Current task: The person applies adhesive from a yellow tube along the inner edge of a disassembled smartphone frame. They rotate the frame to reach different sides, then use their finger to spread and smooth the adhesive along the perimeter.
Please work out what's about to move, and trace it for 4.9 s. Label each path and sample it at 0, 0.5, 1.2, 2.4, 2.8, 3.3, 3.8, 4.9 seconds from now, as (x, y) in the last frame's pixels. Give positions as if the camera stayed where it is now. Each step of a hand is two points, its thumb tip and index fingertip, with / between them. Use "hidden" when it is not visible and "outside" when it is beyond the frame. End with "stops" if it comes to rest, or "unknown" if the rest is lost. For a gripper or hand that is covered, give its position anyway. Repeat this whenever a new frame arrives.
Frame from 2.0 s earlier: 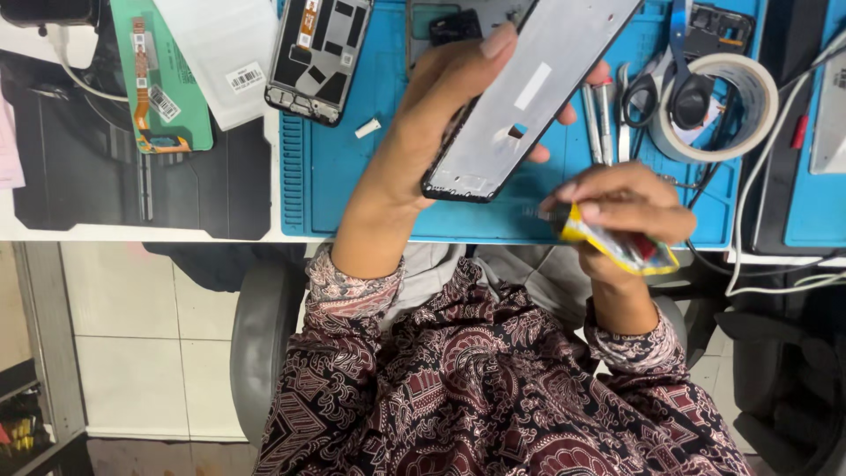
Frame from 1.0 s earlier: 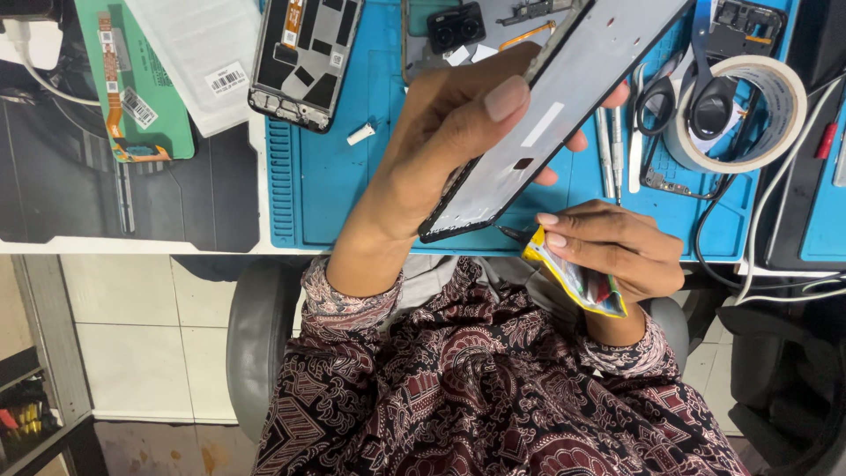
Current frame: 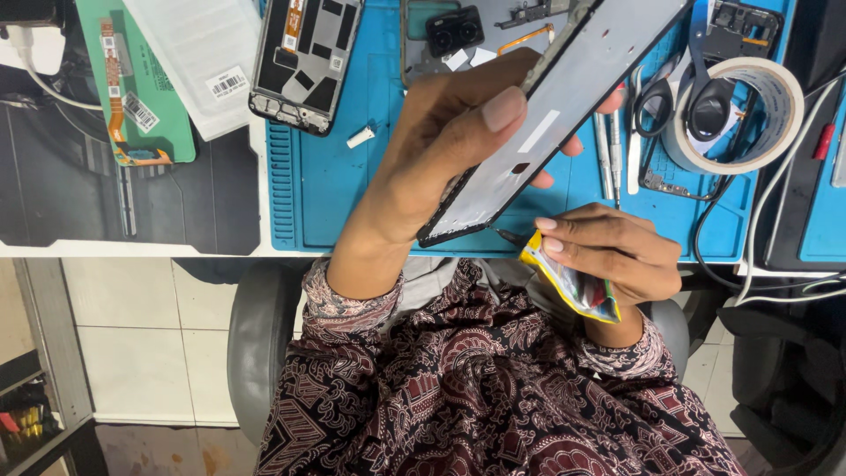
black-edged silver smartphone frame: (545, 124) (457, 74) (401, 22) (320, 48) (305, 31) (360, 69) outside outside
yellow adhesive tube: (567, 278) (511, 246) (473, 215) (429, 222) (478, 187) (431, 228) (314, 152) (222, 114)
left hand: (499, 124)/(568, 84) (410, 49)/(495, 14) (326, 2)/outside (251, 26)/(358, 22) outside/(348, 17) (289, 23)/(382, 107) outside/(313, 20) outside
right hand: (550, 278)/(552, 246) (501, 238)/(508, 204) (459, 214)/(464, 178) (414, 209)/(425, 185) (445, 195)/(480, 155) (390, 209)/(416, 188) (291, 128)/(291, 114) (208, 92)/(203, 77)

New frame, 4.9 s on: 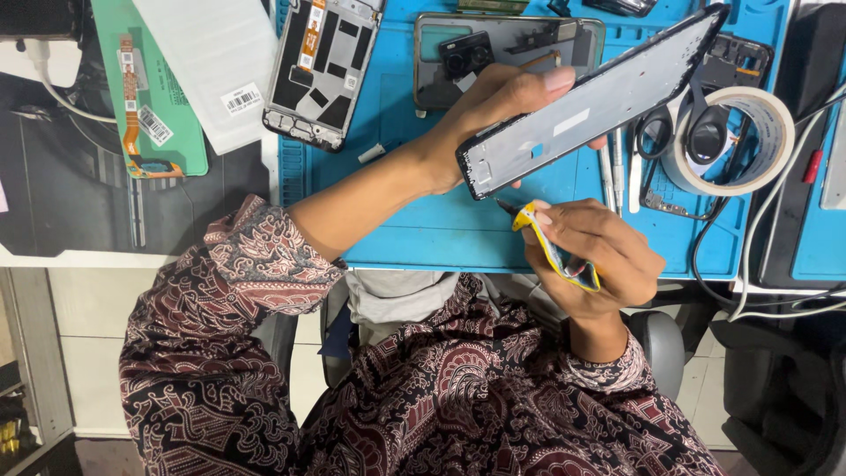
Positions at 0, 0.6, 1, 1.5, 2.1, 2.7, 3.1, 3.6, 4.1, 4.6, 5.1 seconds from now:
black-edged silver smartphone frame: (588, 112) (570, 105) (565, 111) (559, 132) (558, 148) (565, 160) (562, 174) (554, 185) (558, 176) (556, 183) (564, 186)
yellow adhesive tube: (554, 246) (534, 240) (533, 246) (533, 258) (531, 276) (542, 283) (544, 291) (542, 301) (546, 290) (544, 295) (548, 297)
left hand: (561, 81)/(590, 133) (538, 74)/(583, 121) (531, 83)/(573, 130) (526, 100)/(575, 153) (524, 119)/(573, 160) (531, 128)/(582, 161) (527, 149)/(577, 180) (520, 161)/(569, 194) (528, 150)/(576, 188) (527, 157)/(573, 196) (538, 162)/(578, 202)
right hand: (524, 219)/(548, 217) (510, 213)/(528, 209) (511, 218)/(530, 215) (510, 237)/(531, 230) (505, 255)/(526, 250) (519, 259)/(539, 251) (520, 268)/(541, 264) (521, 273)/(542, 278) (523, 262)/(545, 264) (525, 269)/(544, 268) (527, 272)/(550, 274)

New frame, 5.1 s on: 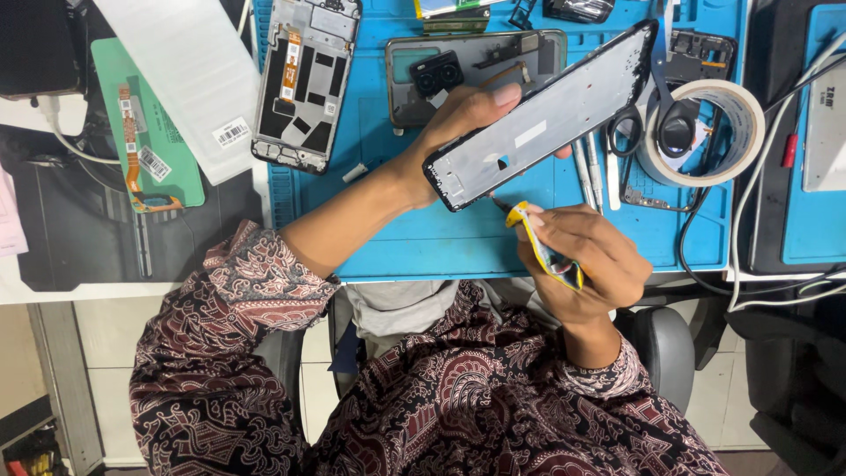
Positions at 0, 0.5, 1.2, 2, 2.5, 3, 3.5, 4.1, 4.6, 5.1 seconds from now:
black-edged silver smartphone frame: (543, 124) (543, 123) (543, 128) (538, 130) (535, 136) (533, 138) (533, 149) (534, 158) stops
yellow adhesive tube: (543, 245) (549, 242) (549, 246) (556, 244) (556, 249) (552, 251) (551, 260) (549, 266) (549, 268) (559, 265)
left hand: (512, 96)/(562, 145) (508, 94)/(561, 141) (507, 100)/(561, 145) (508, 100)/(559, 134) (499, 111)/(558, 140) (495, 114)/(555, 141) (494, 126)/(553, 154) (500, 132)/(551, 176) (498, 135)/(551, 176) (502, 134)/(557, 172)
right hand: (521, 224)/(542, 220) (529, 219)/(547, 215) (529, 221)/(548, 221) (532, 219)/(552, 217) (531, 223)/(552, 224) (531, 224)/(550, 225) (529, 232)/(547, 232) (525, 239)/(545, 242) (528, 242)/(546, 244) (535, 237)/(556, 244)

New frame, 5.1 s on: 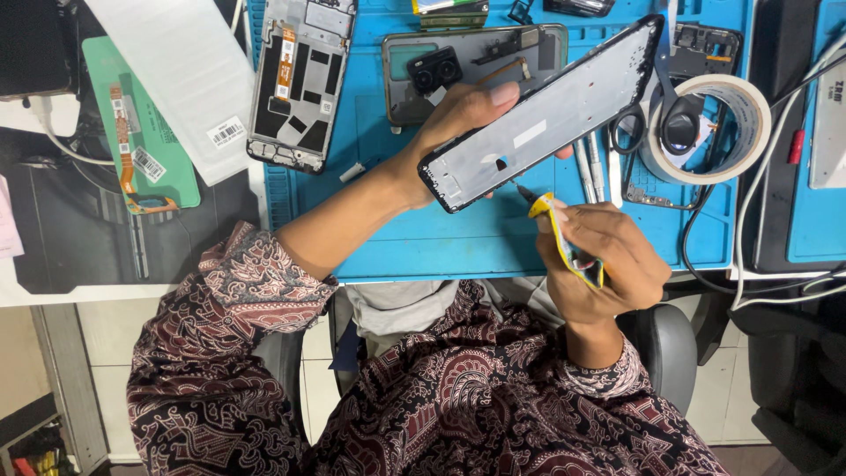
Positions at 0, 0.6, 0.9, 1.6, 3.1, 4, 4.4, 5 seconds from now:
black-edged silver smartphone frame: (543, 123) (547, 121) (548, 118) (551, 121) (584, 143) (589, 147) (591, 143) (593, 137)
yellow adhesive tube: (566, 239) (570, 235) (577, 230) (580, 232) (617, 254) (616, 255) (624, 247) (640, 236)
left hand: (506, 94)/(564, 139) (513, 90)/(564, 141) (514, 88)/(565, 142) (517, 91)/(566, 148) (550, 132)/(572, 162) (563, 131)/(578, 166) (563, 125)/(576, 166) (549, 123)/(567, 164)
right hand: (540, 211)/(562, 217) (545, 206)/(567, 212) (551, 199)/(574, 204) (554, 205)/(576, 210) (578, 220)/(608, 217) (578, 221)/(608, 217) (589, 212)/(616, 210) (610, 200)/(634, 201)

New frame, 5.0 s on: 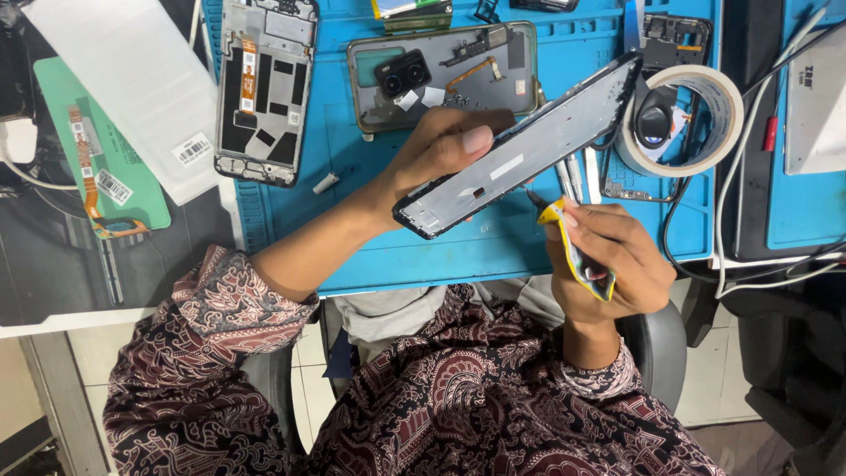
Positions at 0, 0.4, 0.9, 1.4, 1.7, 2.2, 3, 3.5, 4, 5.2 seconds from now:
black-edged silver smartphone frame: (521, 153) (522, 150) (522, 143) (521, 137) (523, 137) (522, 135) (522, 137) (524, 134) stops
yellow adhesive tube: (576, 249) (573, 248) (577, 240) (581, 233) (588, 228) (588, 227) (598, 224) (604, 223) (609, 220) (613, 214)
left hand: (473, 144)/(502, 179) (481, 174)/(490, 141) (474, 130)/(523, 124) (474, 127)/(521, 142) (479, 119)/(528, 116) (482, 114)/(527, 117) (483, 119)/(526, 149) (482, 112)/(535, 138) (481, 112)/(531, 143) (486, 108)/(531, 142)
right hand: (547, 213)/(568, 215) (543, 215)/(565, 215) (548, 205)/(570, 204) (552, 198)/(574, 199) (560, 193)/(580, 194) (559, 191)/(581, 192) (566, 191)/(589, 192) (575, 186)/(596, 192) (579, 184)/(603, 189) (580, 178)/(603, 184)

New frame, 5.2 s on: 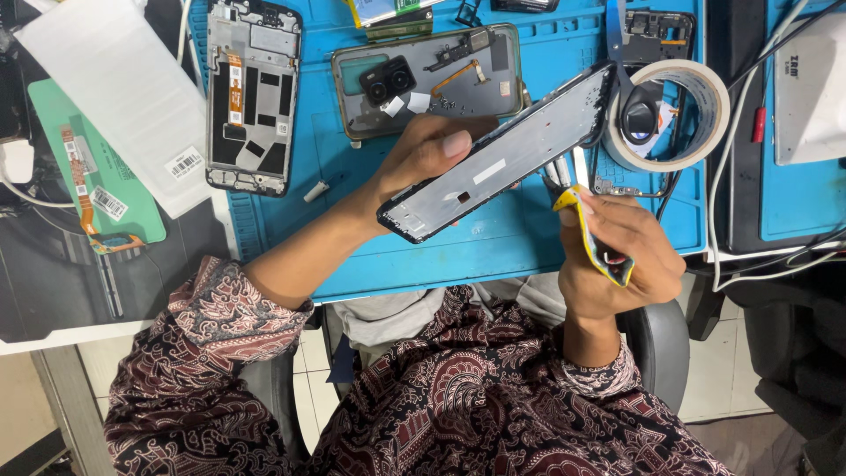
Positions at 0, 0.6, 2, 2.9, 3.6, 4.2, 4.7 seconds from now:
left hand: (462, 147)/(512, 170) (455, 140)/(511, 160) (450, 139)/(506, 161) (447, 139)/(506, 161) stops
right hand: (562, 201)/(584, 207) (555, 202)/(578, 205) (564, 193)/(585, 199) (574, 189)/(592, 197) (567, 190)/(587, 200) (561, 195)/(585, 198) (554, 199)/(575, 200)

